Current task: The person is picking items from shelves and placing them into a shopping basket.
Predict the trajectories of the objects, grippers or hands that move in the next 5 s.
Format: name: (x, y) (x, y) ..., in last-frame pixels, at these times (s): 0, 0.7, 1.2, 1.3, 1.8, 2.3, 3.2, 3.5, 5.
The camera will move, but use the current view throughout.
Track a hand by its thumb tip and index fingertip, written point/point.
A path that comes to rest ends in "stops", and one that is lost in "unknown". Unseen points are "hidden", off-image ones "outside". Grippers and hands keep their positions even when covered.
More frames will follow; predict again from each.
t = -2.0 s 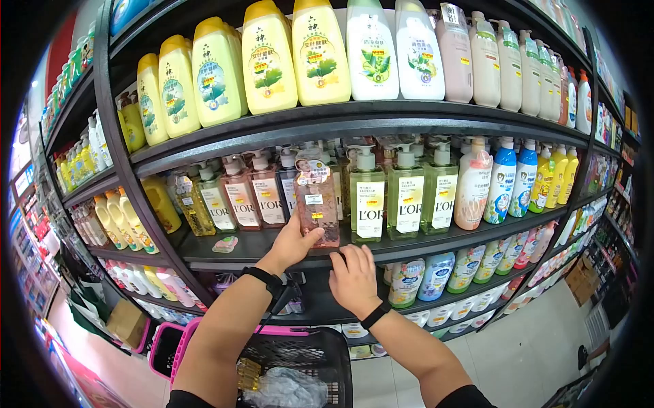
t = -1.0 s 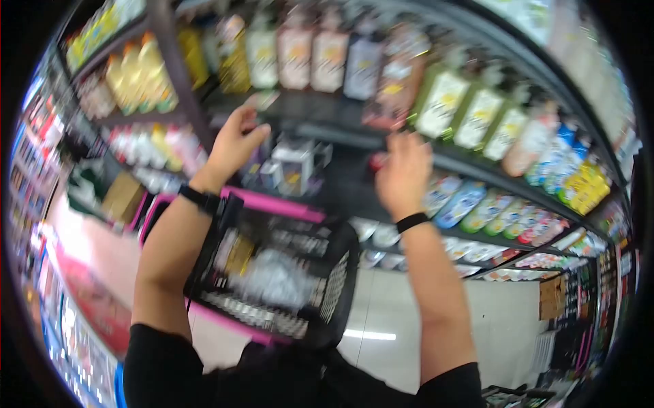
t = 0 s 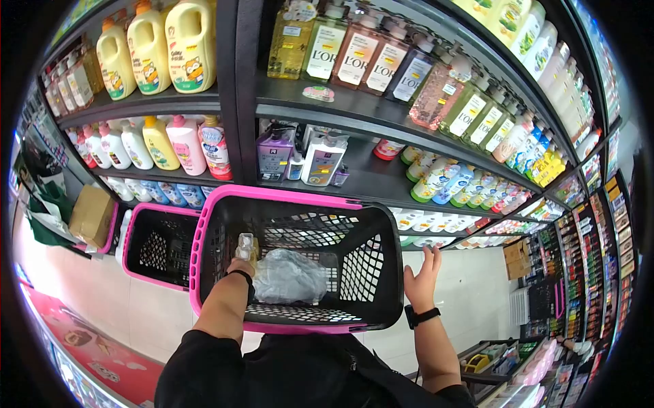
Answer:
clear yellow pump bottle: (246, 253) (345, 260) (405, 263) (404, 263) (432, 205) (432, 83) (410, 81) stops
clear yellow pump bottle: (260, 252) (260, 252) (260, 252) (260, 252) (260, 252) (260, 252) (260, 252) hidden (247, 245)
left hand: (246, 266)/(237, 263) (324, 258)/(302, 245) (387, 261)/(378, 202) (382, 238)/(375, 208) (398, 194)/(382, 162) (398, 112)/(391, 82) (395, 109)/(385, 79) (397, 110)/(381, 82) (252, 253)/(239, 246)
right hand: (410, 268)/(425, 247) (332, 284)/(340, 243) (366, 273)/(361, 240) (369, 277)/(362, 246) (397, 206)/(393, 174) (414, 79)/(419, 64) (402, 142)/(417, 125) (403, 144)/(415, 126) (424, 315)/(436, 302)

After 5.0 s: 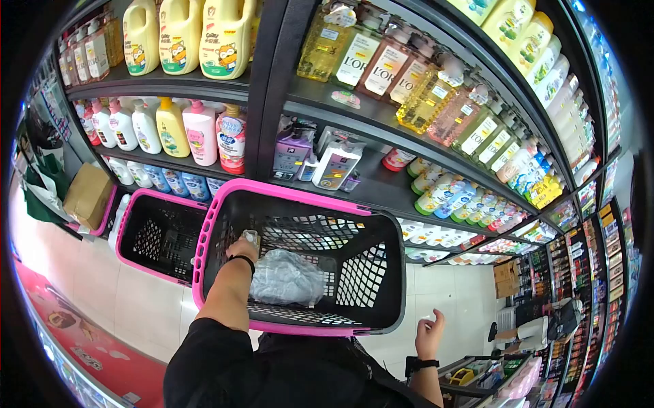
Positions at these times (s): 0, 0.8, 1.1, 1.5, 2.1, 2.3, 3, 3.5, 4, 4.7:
clear yellow pump bottle: (249, 243) (347, 267) (376, 259) (421, 219) (411, 83) (402, 80) (395, 79) stops
left hand: (253, 250)/(240, 243) (340, 258)/(325, 218) (359, 208)/(337, 189) (403, 249)/(404, 217) (401, 95)/(392, 79) (395, 92)/(386, 75) (389, 90)/(375, 70) (300, 169)/(295, 147) (213, 308)/(193, 291) (211, 308)/(192, 289)
right hand: (423, 323)/(435, 311) (327, 283)/(339, 247) (364, 270)/(360, 241) (406, 230)/(407, 194) (401, 137)/(418, 111) (390, 144)/(405, 119) (392, 150)/(397, 124) (382, 166)/(389, 140) (262, 244)/(258, 228) (262, 253)/(255, 244)

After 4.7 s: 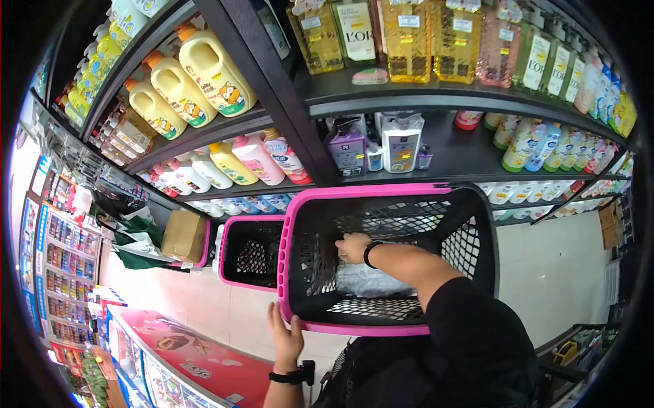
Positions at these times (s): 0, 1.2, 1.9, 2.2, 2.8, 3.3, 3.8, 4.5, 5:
clear yellow pump bottle: (345, 253) (382, 160) (338, 30) (346, 32) (346, 36) stops
left hand: (295, 318)/(275, 304) (388, 201)/(380, 146) (344, 60)/(332, 34) (347, 59)/(339, 38) (346, 65)/(337, 44) (326, 273)/(324, 242) (290, 340)/(285, 338) (230, 309)/(232, 311) (241, 334)/(241, 333)
right hand: (348, 254)/(341, 246) (391, 195)/(390, 149) (437, 288)/(445, 261) (436, 322)/(447, 304) (434, 321)/(440, 313) (434, 325)/(436, 322) (431, 326)/(431, 324) (279, 277)/(279, 269) (188, 84)/(203, 56)

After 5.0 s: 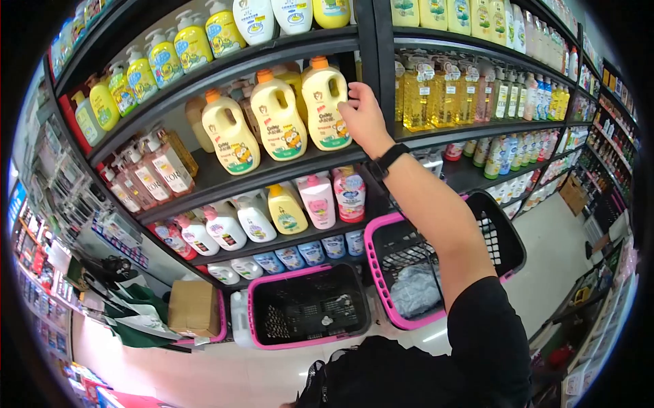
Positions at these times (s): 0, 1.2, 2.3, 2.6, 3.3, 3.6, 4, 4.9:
cream baby wash jug with orange pump: (327, 107) (329, 134) (412, 260) (405, 271) (390, 272) (390, 270) (388, 264) (388, 264)
left hand: (305, 395)/(302, 395) (251, 281)/(251, 284) (324, 317)/(324, 317) (274, 405)/(266, 407) (288, 396)/(280, 398) (290, 384)/(282, 386) (295, 367)/(289, 369) (274, 373)/(273, 373)
right hand: (339, 105)/(349, 87) (335, 103)/(330, 115) (413, 266)/(412, 258) (406, 272)/(409, 270) (398, 271)/(396, 270) (403, 269)/(401, 264) (411, 215)/(408, 212) (291, 88)/(287, 99)

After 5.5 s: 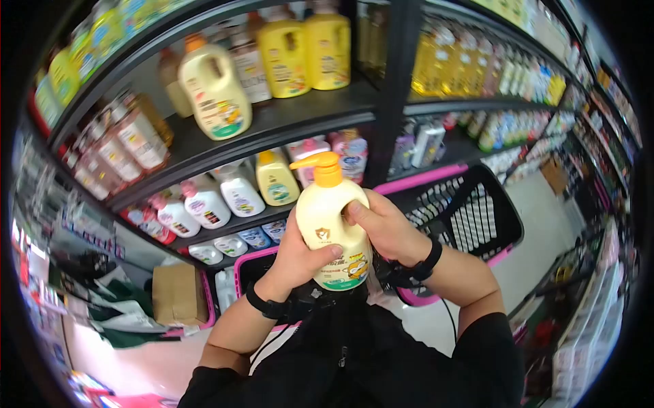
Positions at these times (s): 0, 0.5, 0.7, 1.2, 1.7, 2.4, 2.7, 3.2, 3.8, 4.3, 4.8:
cream baby wash jug with orange pump: (334, 231) (434, 223) (418, 235) (400, 264) (395, 257) (398, 252) stops
cream baby wash jug with orange pump: (215, 90) (215, 90) (215, 90) (215, 90) (215, 90) (215, 90) (215, 90) (219, 92) (279, 242) (406, 236) (419, 266)
left hand: (340, 247)/(318, 195) (411, 242)/(403, 207) (327, 283)/(325, 281) outside (290, 368)/(282, 369) (287, 356)/(286, 364) (271, 351)/(272, 357) (256, 334)/(252, 330) (276, 281)/(257, 228) (408, 268)/(402, 219) (288, 337)/(285, 337)
right hand: (346, 205)/(329, 199) (439, 229)/(433, 214) (424, 246)/(420, 235) (411, 270)/(404, 262) (402, 258)/(398, 255) (374, 163)/(370, 157) (248, 76)/(252, 70) (223, 54)/(217, 68) (282, 223)/(271, 215) (431, 237)/(425, 218) (433, 274)/(424, 267)

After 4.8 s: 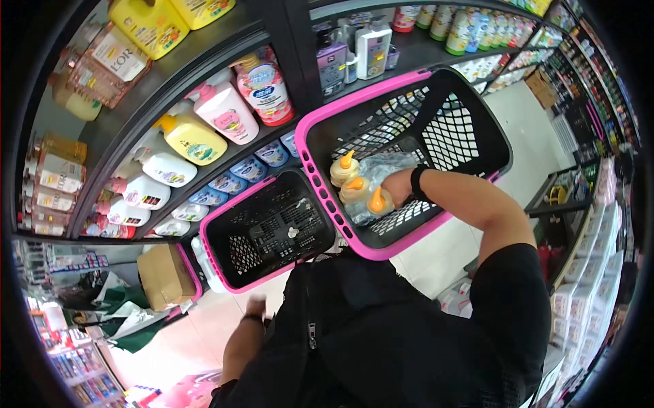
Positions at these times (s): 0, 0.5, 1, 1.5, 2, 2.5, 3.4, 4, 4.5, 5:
cream baby wash jug with orange pump: (381, 201) (365, 207) stops
pink L'OR pump bottle: (59, 174) (59, 174) (59, 174) (59, 174) (59, 171) (70, 207) (275, 235) (405, 149) (369, 159) (366, 156)
left hand: (265, 292)/(264, 292) (293, 341)/(291, 342) (284, 330)/(283, 334) (241, 298)/(243, 302) (233, 325)/(235, 331) (203, 294)/(208, 296) (276, 258)/(262, 218) (276, 234)/(271, 228) (288, 350)/(288, 351) (292, 331)/(287, 333)
right hand: (398, 211)/(388, 203) (375, 218)/(370, 209) (399, 204)/(389, 187) (124, 172)/(122, 158) (57, 186)/(59, 153) (64, 217)/(69, 193) (286, 244)/(285, 209) (399, 138)/(410, 124) (367, 160)/(372, 150) (368, 160)/(368, 145)

